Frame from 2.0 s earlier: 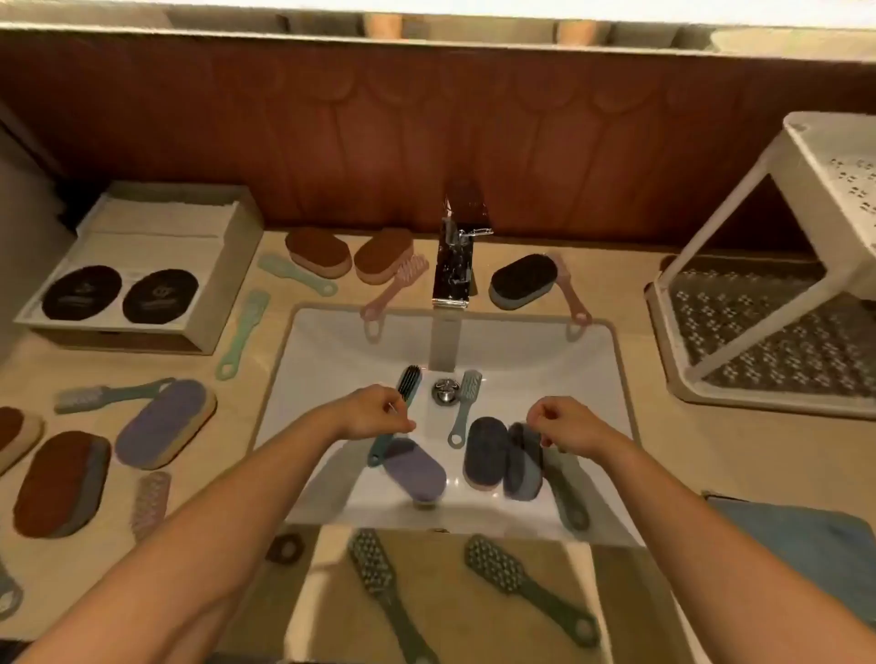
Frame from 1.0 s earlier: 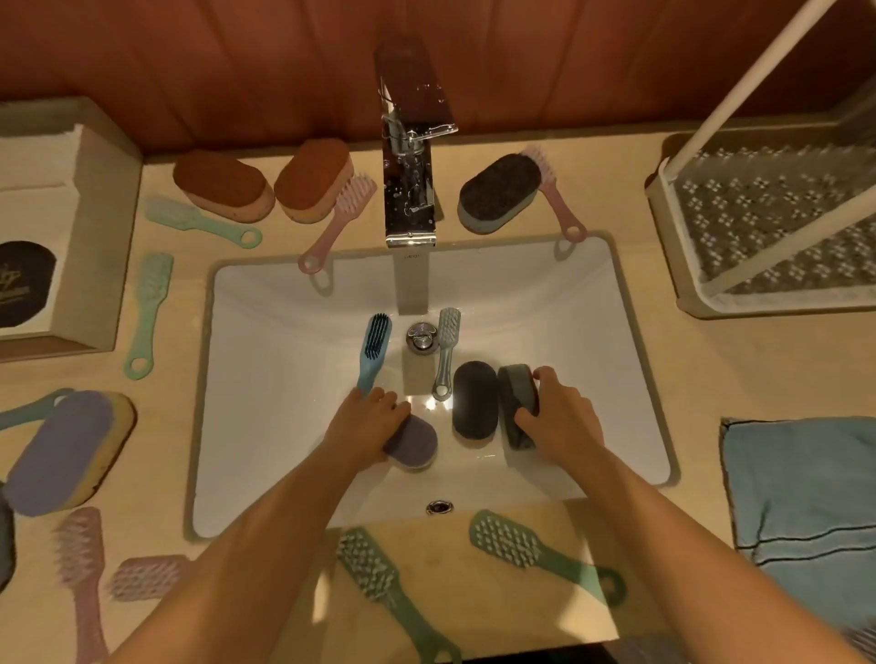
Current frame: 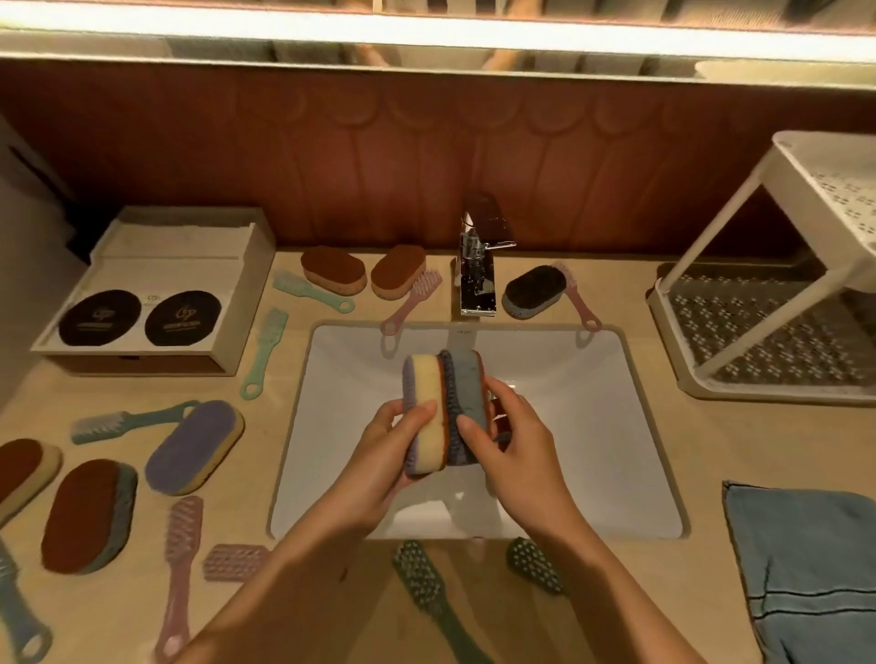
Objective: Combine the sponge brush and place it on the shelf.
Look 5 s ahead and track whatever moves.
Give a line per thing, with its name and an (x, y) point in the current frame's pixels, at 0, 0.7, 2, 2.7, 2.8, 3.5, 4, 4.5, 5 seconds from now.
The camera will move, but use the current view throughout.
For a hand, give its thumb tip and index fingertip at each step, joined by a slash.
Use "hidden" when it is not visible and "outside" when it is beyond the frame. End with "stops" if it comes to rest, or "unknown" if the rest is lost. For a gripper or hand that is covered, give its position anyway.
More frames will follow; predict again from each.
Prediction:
yellow sponge with purple face: (424, 413) (396, 403) (493, 337) (732, 157) (765, 140) (795, 145) (767, 147) (786, 142) (813, 133)
blue sponge with brown and dark faces: (463, 407) (436, 405) (496, 386) (718, 225) (750, 207) (783, 192) (755, 194) (780, 185) (818, 173)
left hand: (432, 405)/(434, 402) (426, 401)/(425, 386) (466, 314)/(467, 306) (781, 132)/(789, 142) (831, 113)/(812, 115) (873, 154)/(828, 117) (844, 157)/(809, 128) outside/(864, 109) (670, 236)/(654, 231)
right hand: (459, 411)/(468, 368) (433, 421)/(439, 370) (527, 320)/(509, 323) outside/(864, 144) outside outside outside outside (701, 240)/(690, 239)

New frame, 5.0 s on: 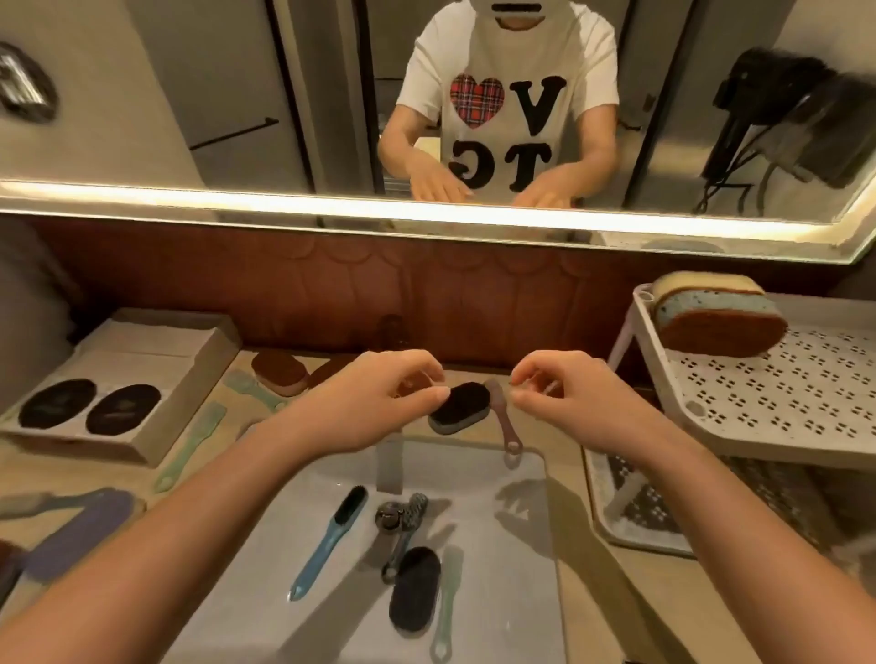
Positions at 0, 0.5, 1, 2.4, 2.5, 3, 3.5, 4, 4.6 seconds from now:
pink sponge with brown and purple faces: (331, 368) (331, 368) (331, 375) (282, 448) (296, 465) (347, 526) (352, 538) (361, 521) (356, 469)
blue sponge with brown and dark faces: (461, 407) (461, 407) (456, 410) (450, 446) (442, 447) (405, 488) (402, 519) (408, 493) (403, 478)
left hand: (453, 387)/(458, 378) (289, 414)/(289, 405) (324, 387)/(312, 366) (281, 457)/(281, 430) (297, 472)/(291, 438) (358, 529)/(365, 464) (359, 524)/(375, 472) (377, 477)/(387, 460) (390, 485)/(403, 464)
right hand: (503, 389)/(502, 386) (423, 435)/(430, 413) (430, 433)/(434, 385) (450, 431)/(464, 420) (453, 436)/(451, 430) (426, 472)/(400, 474) (422, 507)/(409, 493) (358, 549)/(387, 444) (330, 546)/(398, 434)

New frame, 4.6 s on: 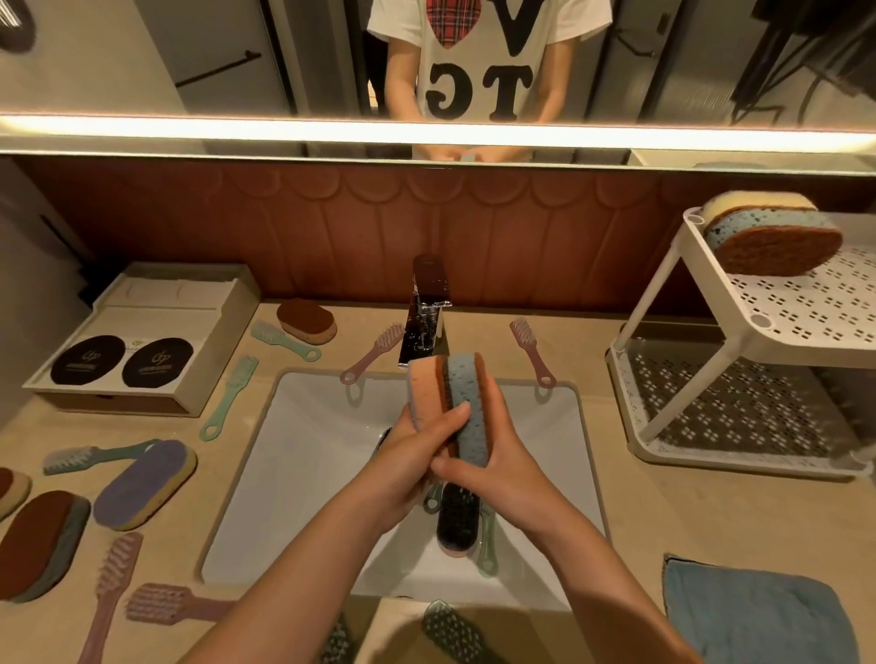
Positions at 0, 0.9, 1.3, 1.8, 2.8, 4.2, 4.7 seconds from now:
pink sponge with brown and purple faces: (428, 397) (448, 387) (437, 400) (445, 368) (530, 335) (838, 238) (824, 236)
blue sponge with brown and dark faces: (467, 407) (454, 427) (437, 441) (445, 425) (517, 380) (829, 282) (827, 282)
left hand: (468, 409)/(471, 391) (439, 386)/(429, 377) (413, 365)/(424, 381) (446, 337)/(436, 358) (513, 303)/(494, 327) (808, 282)/(752, 254) (802, 267)/(733, 248)
right hand: (422, 464)/(467, 362) (474, 368)/(475, 362) (460, 384)/(458, 390) (463, 345)/(465, 372) (532, 365)/(544, 310) (858, 241)/(861, 249) (845, 238)/(837, 260)

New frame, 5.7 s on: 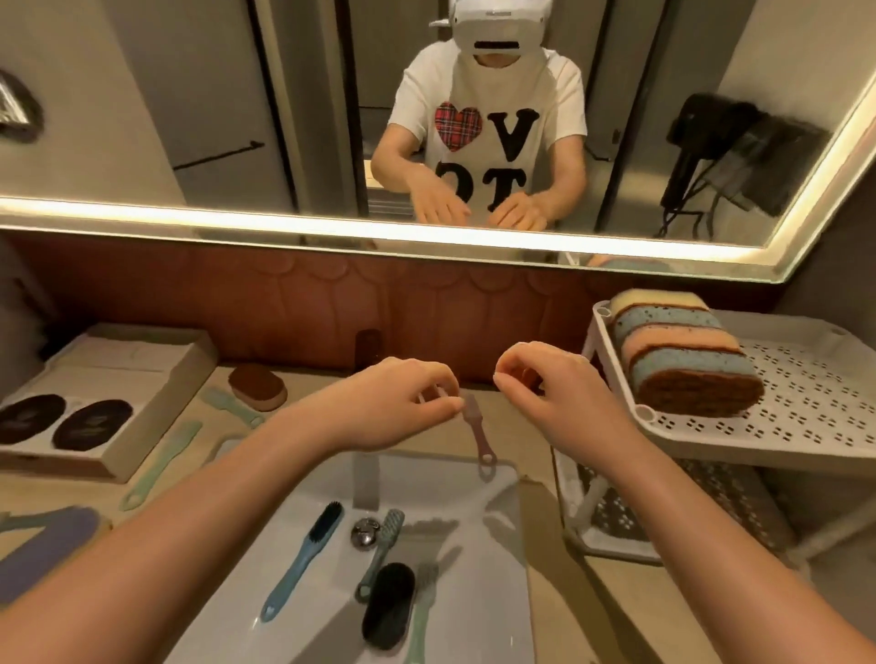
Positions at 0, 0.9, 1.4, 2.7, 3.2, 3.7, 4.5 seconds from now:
yellow sponge with purple face: (48, 548) (48, 548) (42, 558) (173, 488) (265, 518) (303, 521) (375, 482)
pink sponge with brown and purple faces: (257, 386) (257, 386) (243, 393) (246, 448) (297, 495) (355, 531) (389, 524)
left hand: (469, 400)/(466, 398) (71, 538)/(64, 501) (71, 562)/(61, 534) (168, 449)/(196, 452) (262, 455)/(297, 473) (343, 511)/(339, 471) (351, 462)/(352, 445)
right hand: (491, 373)/(493, 377) (237, 495)/(244, 497) (224, 429)/(224, 410) (226, 448)/(214, 430) (279, 514)/(265, 485) (358, 498)/(361, 460) (394, 460)/(392, 458)

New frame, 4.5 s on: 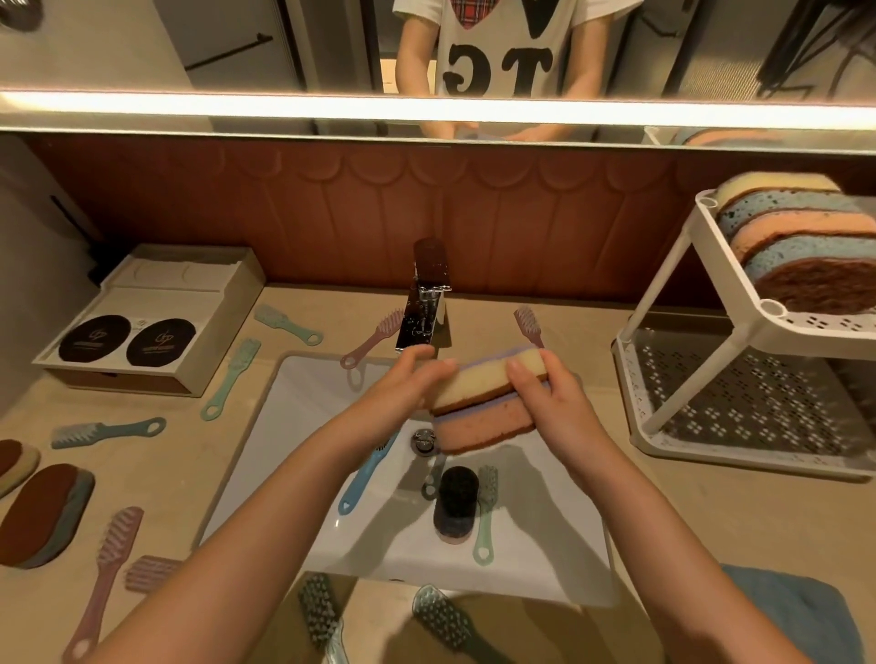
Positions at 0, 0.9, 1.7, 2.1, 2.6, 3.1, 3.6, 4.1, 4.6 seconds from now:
yellow sponge with purple face: (487, 379) (442, 378) (441, 390) (454, 398) (514, 336) (853, 194) outside outside outside
pink sponge with brown and purple faces: (486, 423) (439, 422) (430, 433) (462, 411) (511, 378) (859, 262) outside outside outside
left hand: (460, 359)/(449, 346) (435, 362)/(424, 357) (442, 369)/(429, 390) (453, 376)/(440, 385) (505, 323)/(501, 330) (767, 200)/(746, 188) outside outside/(850, 184) outside/(849, 186)
right hand: (505, 358)/(498, 358) (464, 354)/(467, 358) (460, 386)/(441, 395) (462, 402)/(447, 413) (534, 349)/(530, 326) outside/(816, 199) outside outside outside

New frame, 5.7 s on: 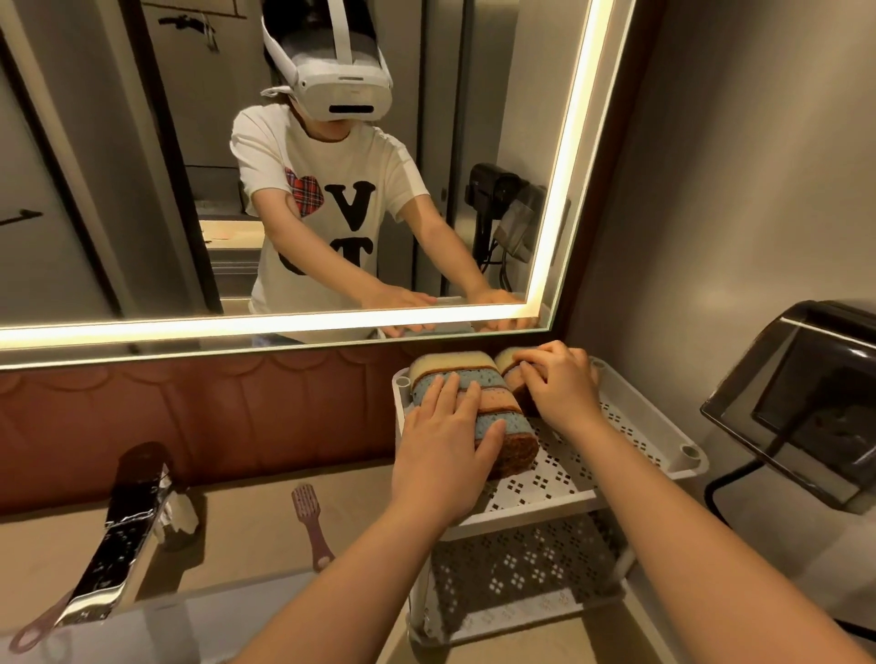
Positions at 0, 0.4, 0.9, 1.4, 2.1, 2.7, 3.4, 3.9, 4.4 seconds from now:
yellow sponge with purple face: (512, 360) (506, 354) (499, 372) hidden hidden hidden hidden hidden hidden
pink sponge with brown and purple faces: (517, 382) (512, 377) (519, 406) hidden hidden hidden hidden hidden hidden
left hand: (501, 414)/(476, 368) (485, 396)/(465, 360) (294, 498)/(301, 491) outside outside outside outside outside outside
right hand: (523, 356)/(514, 347) (515, 346)/(505, 336) (340, 450)/(323, 442) outside outside outside outside outside outside

